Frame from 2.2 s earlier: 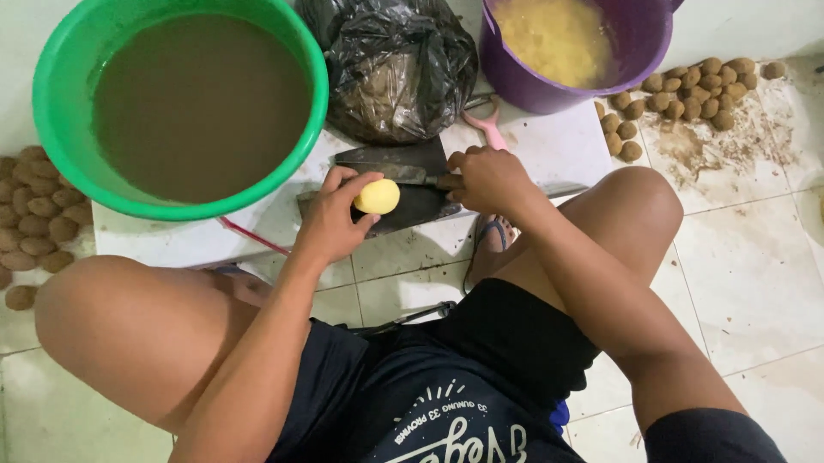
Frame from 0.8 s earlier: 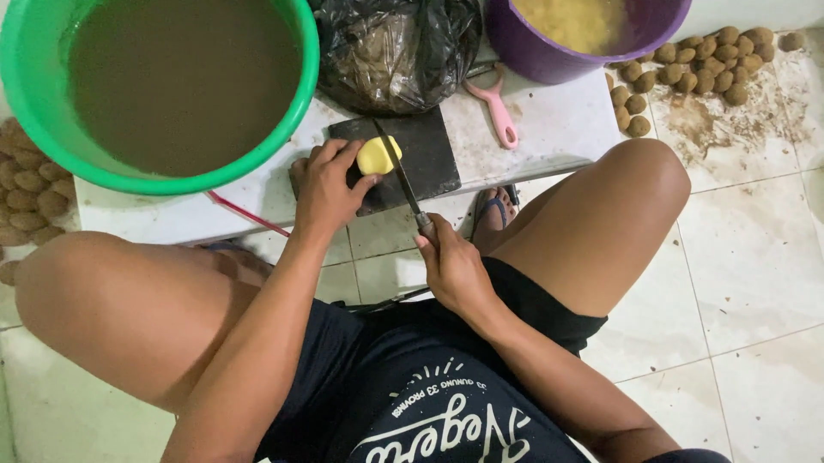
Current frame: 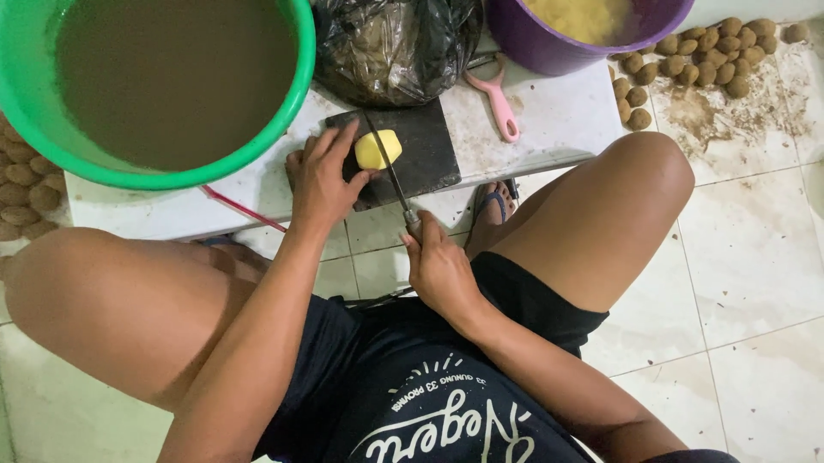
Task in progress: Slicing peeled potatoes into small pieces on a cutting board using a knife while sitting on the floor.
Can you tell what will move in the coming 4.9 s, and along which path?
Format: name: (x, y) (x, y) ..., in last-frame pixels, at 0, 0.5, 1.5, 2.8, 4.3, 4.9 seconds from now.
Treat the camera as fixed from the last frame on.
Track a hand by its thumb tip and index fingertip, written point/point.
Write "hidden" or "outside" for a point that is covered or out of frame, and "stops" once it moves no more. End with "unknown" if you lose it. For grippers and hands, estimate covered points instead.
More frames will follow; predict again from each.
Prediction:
kitchen knife: (397, 184) (399, 188) (397, 189) (394, 186) (421, 226) (463, 188)
peeled yellow potato: (377, 149) (382, 147) (383, 148) (379, 145) (357, 155) (374, 157)
left hand: (366, 172)/(355, 118) (351, 177)/(381, 110) (345, 167)/(380, 116) (349, 162)/(375, 124) (370, 155)/(350, 148) (407, 173)/(386, 116)
right hand: (405, 235)/(420, 212) (404, 235)/(422, 213) (401, 236)/(424, 215) (399, 232)/(422, 212) (448, 276)/(454, 262) (480, 242)/(487, 230)

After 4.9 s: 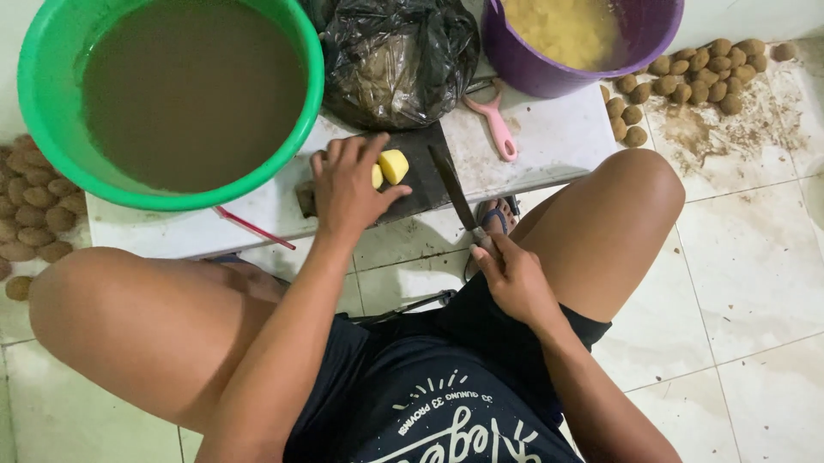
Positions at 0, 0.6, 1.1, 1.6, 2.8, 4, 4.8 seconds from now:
kitchen knife: (460, 203) (449, 196) (420, 208) (390, 199) stops
left hand: (406, 190)/(386, 136) (396, 169)/(380, 154) (363, 193)/(354, 169) (362, 189)/(356, 167) (347, 188)/(360, 138) (346, 184)/(357, 146) (360, 186)/(352, 163)
right hand: (478, 254)/(484, 243) (464, 242)/(469, 230) (439, 252)/(444, 234) (402, 244)/(411, 226) (394, 247)/(410, 226) stops

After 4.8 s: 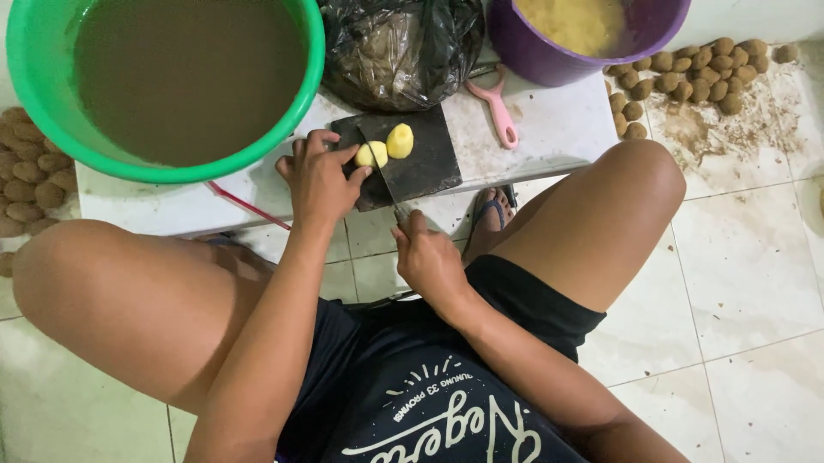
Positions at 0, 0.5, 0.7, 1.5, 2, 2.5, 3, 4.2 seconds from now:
kitchen knife: (388, 190) (389, 190) (389, 192) (422, 221) (409, 194) (412, 194) (413, 198) (400, 189)
left hand: (364, 172)/(355, 149) (366, 172)/(356, 150) (371, 169)/(361, 140) (351, 168)/(338, 142) (374, 171)/(352, 145) (377, 166)/(373, 140) (383, 171)/(366, 139) (374, 171)/(367, 147)
right hand: (394, 232)/(414, 219) (400, 230)/(410, 218) (399, 235)/(409, 219) (443, 276)/(450, 258) (422, 237)/(432, 222) (422, 237)/(432, 221) (423, 245)/(434, 229) (407, 234)/(418, 220)

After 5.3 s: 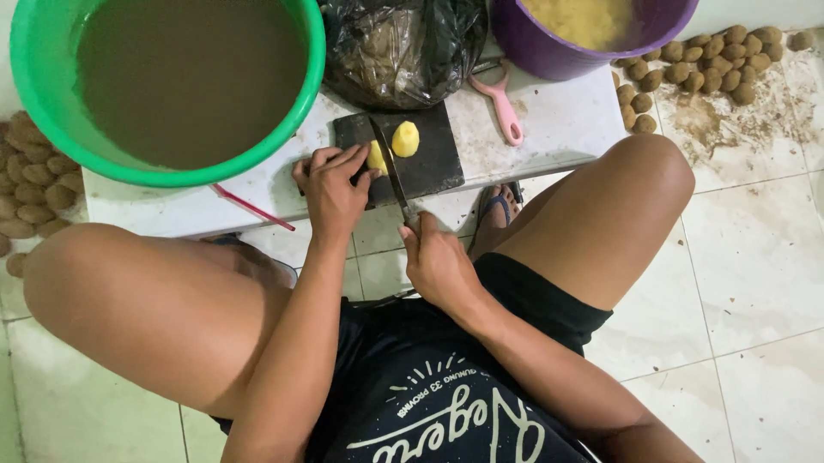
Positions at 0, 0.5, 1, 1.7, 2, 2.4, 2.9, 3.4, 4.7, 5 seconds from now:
kitchen knife: (397, 185) (395, 183) (388, 178) (388, 174) (389, 180) (391, 194) (392, 193) (412, 170) (424, 164) (425, 161)
peeled yellow potato: (377, 157) (381, 157) (380, 155) (380, 155) (381, 158) (382, 160) (389, 162) (389, 162) (375, 145) (356, 128)
left hand: (373, 169)/(369, 144) (370, 165)/(371, 145) (376, 165)/(370, 141) (378, 166)/(369, 143) (377, 170)/(369, 145) (388, 163)/(383, 147) (381, 148)/(370, 150) (369, 170)/(351, 136) (381, 163)/(377, 128) (362, 144)/(354, 109)
right hand: (402, 229)/(418, 220) (402, 224)/(418, 219) (391, 213)/(408, 217) (394, 212)/(412, 217) (393, 218)/(405, 219) (393, 221)/(405, 222) (395, 216)/(404, 220) (415, 208)/(425, 207) (435, 212)/(438, 205) (437, 211)/(441, 204)

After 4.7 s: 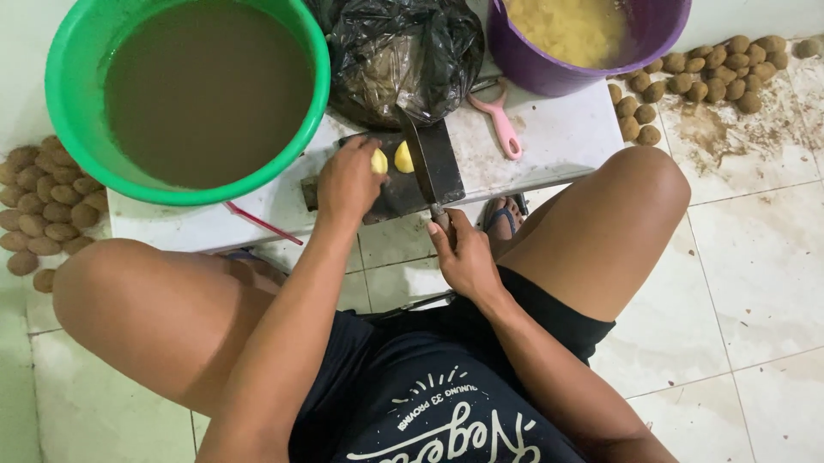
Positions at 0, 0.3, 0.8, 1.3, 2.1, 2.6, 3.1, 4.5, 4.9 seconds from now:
kitchen knife: (424, 177) (425, 175) (444, 167) (426, 192) (413, 195) (413, 198) (414, 200) (414, 199) (437, 190)
peeled yellow potato: (377, 161) (359, 145) (349, 144) stops
peeled potato half: (404, 157) (404, 157) (409, 157) (397, 172) (399, 174) (398, 175) (398, 174) (390, 182) (398, 178)
left hand: (384, 177)/(379, 144) (365, 160)/(357, 126) (420, 172)/(394, 150) (396, 184)/(391, 161) (393, 187)/(393, 161) (376, 188)/(401, 139) (372, 185)/(401, 139) (389, 187)/(375, 156) (421, 187)/(386, 162)
right hand: (435, 224)/(438, 217) (437, 223)/(441, 216) (446, 219)/(452, 214) (432, 237)/(443, 228) (420, 244)/(433, 229) (420, 241)/(433, 229) (421, 241)/(434, 235) (421, 242)/(433, 227) (439, 233)/(452, 225)

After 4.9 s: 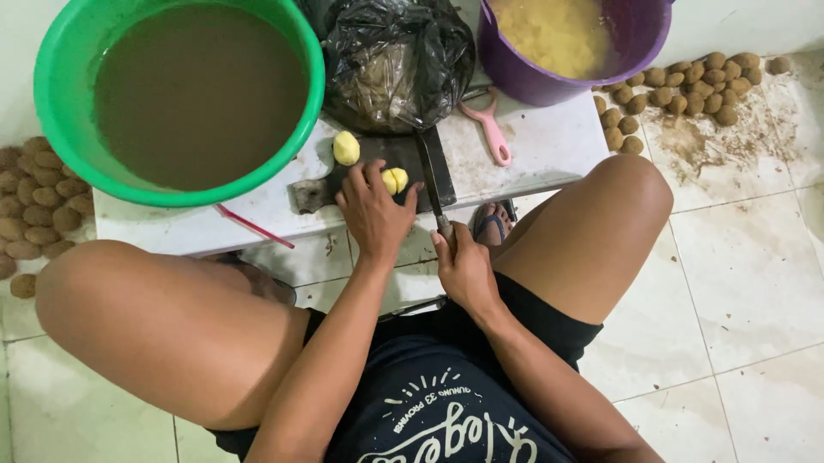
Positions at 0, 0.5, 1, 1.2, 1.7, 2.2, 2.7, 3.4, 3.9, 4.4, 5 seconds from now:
kitchen knife: (433, 192) (435, 187) (419, 201) (422, 201) (415, 202) (415, 201) (410, 197) stops
left hand: (417, 189)/(382, 164) (403, 189)/(389, 172) (397, 193)/(370, 172) (399, 187)/(374, 169) (394, 184)/(382, 158) (394, 182)/(383, 158) (385, 182)/(380, 161) (380, 184)/(378, 169) (379, 186)/(378, 168) (382, 184)/(378, 166) (386, 186)/(376, 150)
right hand: (435, 235)/(447, 227) (438, 232)/(447, 226) (429, 243)/(438, 233) (430, 245)/(438, 236) (424, 249)/(434, 238) (423, 250)/(432, 241) (418, 240)/(427, 230) (411, 244)/(425, 230) (409, 244)/(426, 229) (411, 244)/(429, 231) (405, 241)/(425, 240)

